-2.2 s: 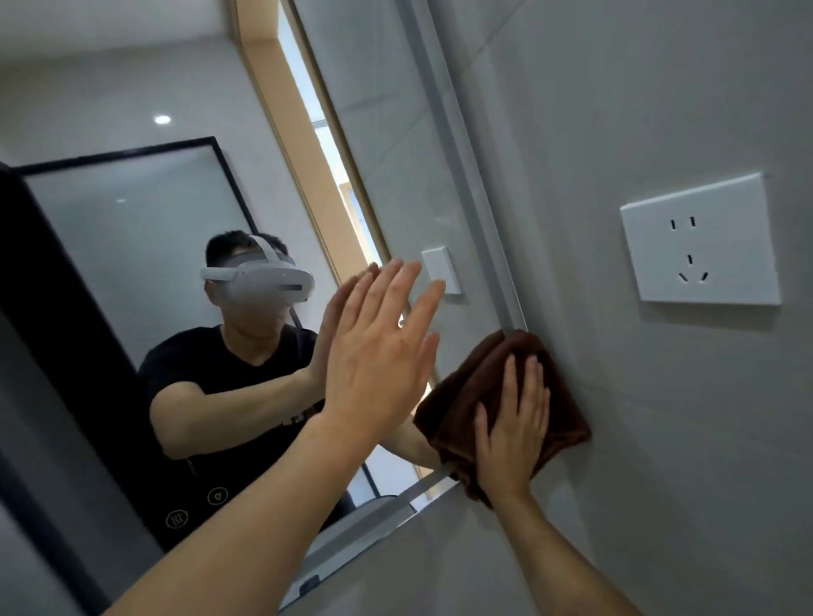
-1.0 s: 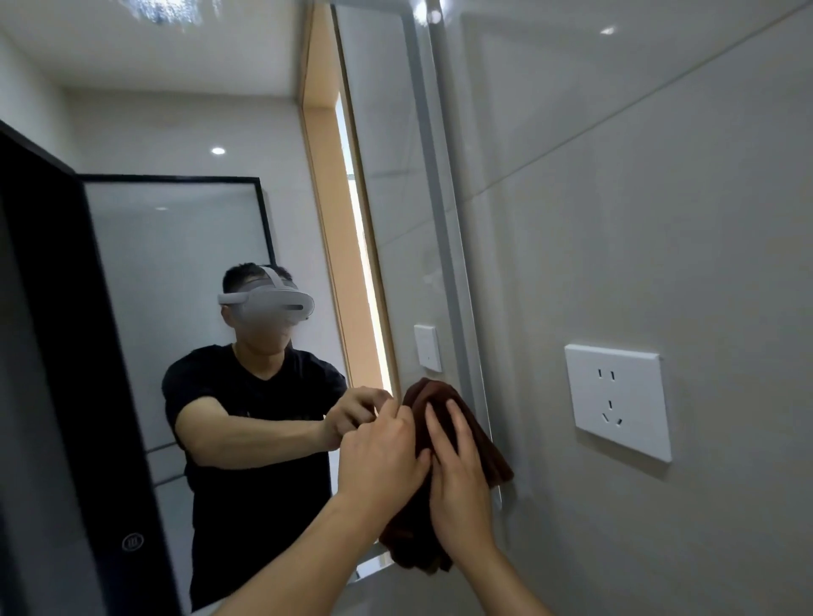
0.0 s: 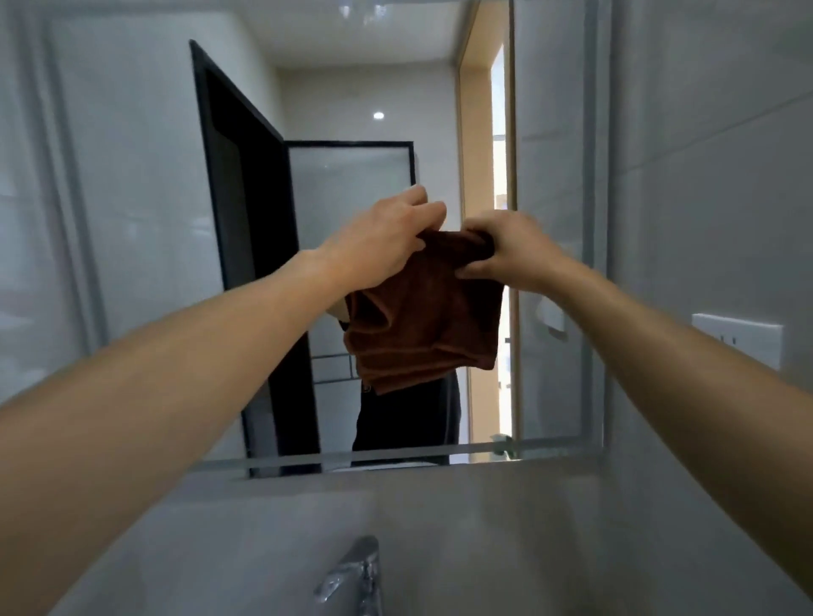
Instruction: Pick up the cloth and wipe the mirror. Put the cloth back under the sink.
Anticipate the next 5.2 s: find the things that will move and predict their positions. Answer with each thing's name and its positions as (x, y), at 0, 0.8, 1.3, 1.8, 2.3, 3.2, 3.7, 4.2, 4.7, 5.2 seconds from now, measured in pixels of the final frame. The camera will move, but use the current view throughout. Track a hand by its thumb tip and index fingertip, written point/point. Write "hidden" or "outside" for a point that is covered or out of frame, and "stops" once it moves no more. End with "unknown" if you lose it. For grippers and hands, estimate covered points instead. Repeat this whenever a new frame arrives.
brown cloth: (426, 311) (340, 421) (340, 445) (292, 496) outside outside outside outside outside outside
left hand: (420, 242)/(430, 234) (190, 420)/(197, 413) (194, 445)/(196, 443) (136, 499)/(152, 486) outside outside outside outside outside outside
right hand: (458, 273)/(458, 251) (340, 403)/(330, 380) (341, 447)/(322, 438) (276, 500)/(275, 494) outside outside outside outside outside outside

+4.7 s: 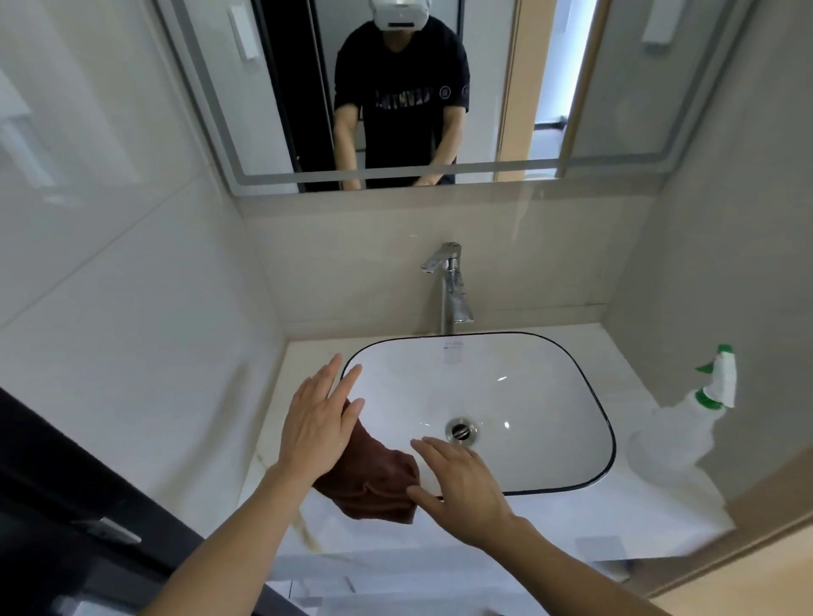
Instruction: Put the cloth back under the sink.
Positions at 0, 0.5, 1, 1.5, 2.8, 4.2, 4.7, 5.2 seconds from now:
white spray bottle with green trigger: (677, 432) (677, 432) (677, 432) (677, 432) (549, 239) (451, 88) (462, 90) (419, 22)
left hand: (357, 398)/(355, 371) (544, 325)/(535, 298) (648, 330)/(639, 301) (673, 328)/(662, 311) (499, 155)/(499, 145) outside outside (355, 50)/outside
right hand: (408, 486)/(411, 444) (542, 363)/(556, 325) (700, 373)/(733, 346) (696, 407)/(741, 405) (554, 193)/(565, 178) outside outside outside

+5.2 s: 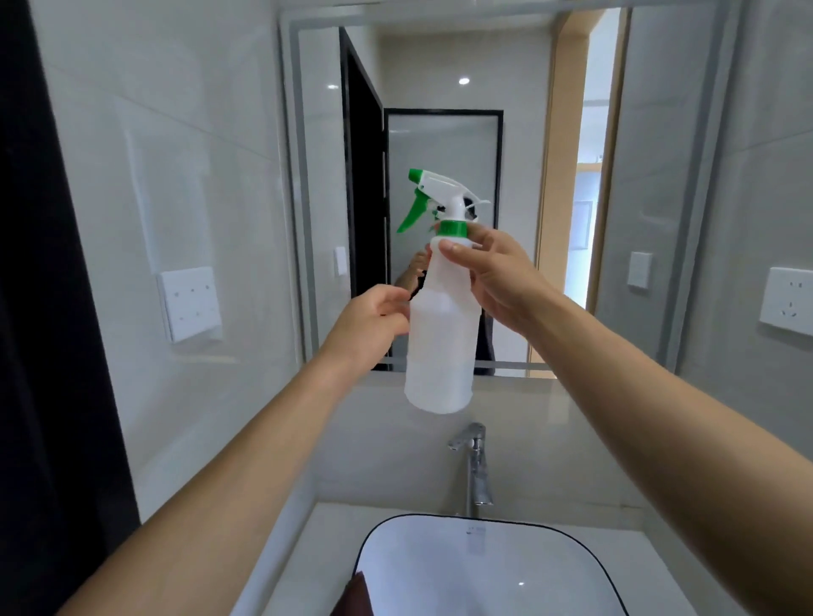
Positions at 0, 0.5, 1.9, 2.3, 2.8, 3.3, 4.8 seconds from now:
white spray bottle with green trigger: (442, 311) (378, 334) outside outside outside outside outside
left hand: (406, 323)/(412, 298) (411, 377)/(347, 347) outside outside outside outside outside
right hand: (440, 250)/(436, 234) (369, 269)/(353, 260) outside outside outside outside outside

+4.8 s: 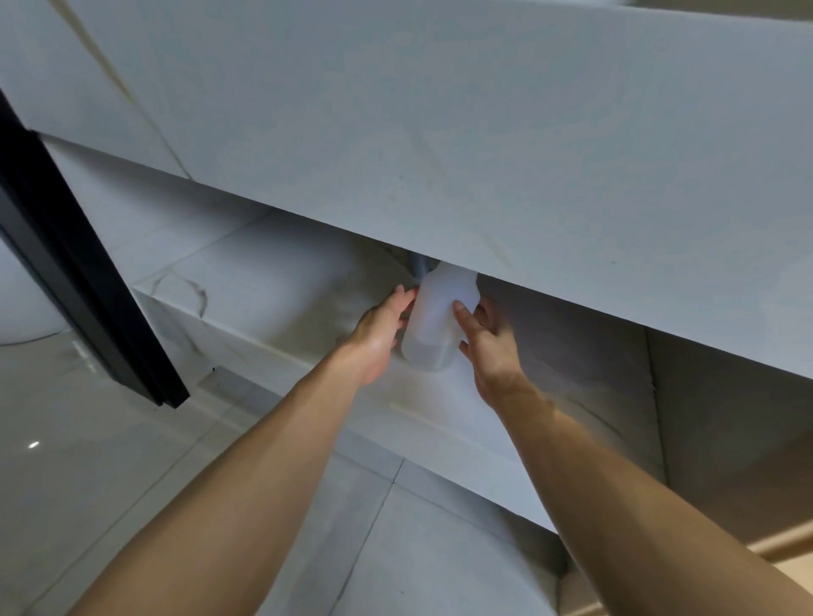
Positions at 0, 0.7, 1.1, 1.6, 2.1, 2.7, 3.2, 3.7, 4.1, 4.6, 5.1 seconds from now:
left hand: (401, 287)/(424, 289) (395, 282)/(427, 297) (390, 286)/(421, 295) (385, 281)/(412, 289) (354, 302)/(381, 303) (50, 341)/(94, 333) unknown
right hand: (457, 301)/(468, 290) (477, 318)/(466, 302) (479, 321)/(470, 307) (479, 317)/(474, 305) (441, 348)/(432, 360) (235, 319)/(240, 321) outside unknown

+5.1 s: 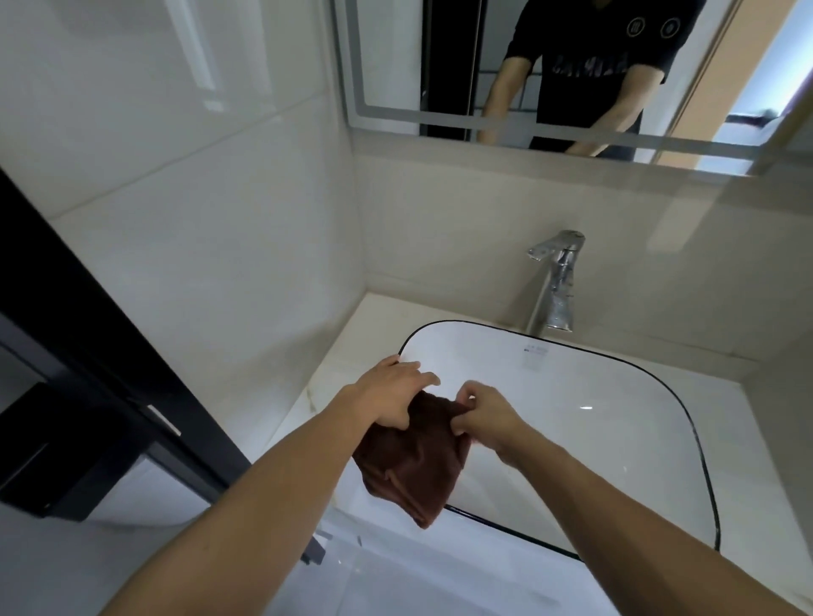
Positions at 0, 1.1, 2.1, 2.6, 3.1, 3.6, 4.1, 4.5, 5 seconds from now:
brown cloth: (413, 457) (530, 228) (506, 528) outside outside outside outside outside (422, 567)
left hand: (402, 417)/(437, 378) (464, 198)/(441, 177) (257, 496)/(322, 518) outside outside outside outside outside/(359, 615) (392, 534)/(404, 530)
right hand: (458, 435)/(460, 414) (616, 185)/(595, 168) (562, 293)/(570, 265) (316, 521)/(220, 580) outside outside outside (421, 609)/(401, 612) (457, 540)/(439, 532)

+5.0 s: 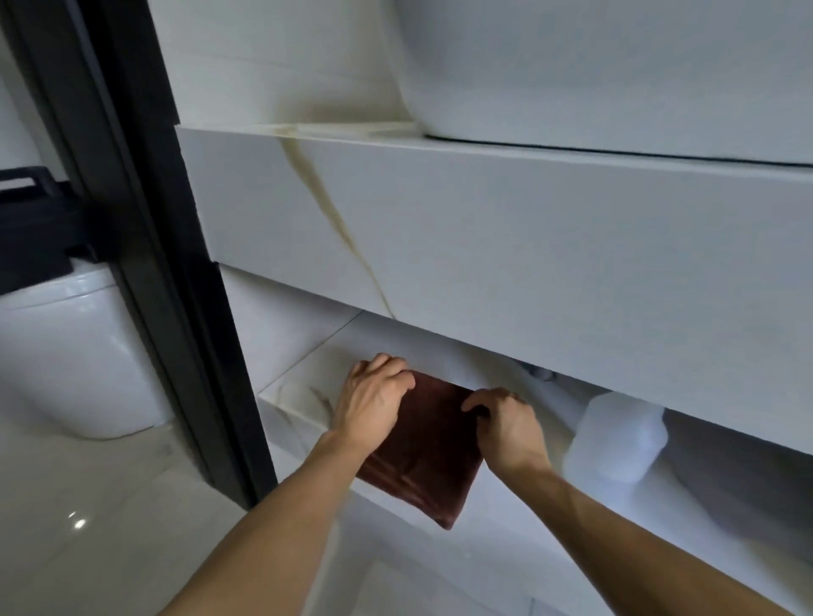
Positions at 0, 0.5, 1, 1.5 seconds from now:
brown cloth: (427, 445) (461, 423) (467, 422) (460, 424)
left hand: (383, 397)/(404, 395) (441, 395)/(454, 368) (467, 398)/(460, 373) (471, 407)/(461, 376)
right hand: (493, 421)/(463, 408) (473, 424)/(491, 386) (468, 430)/(487, 396) (481, 417)/(490, 383)

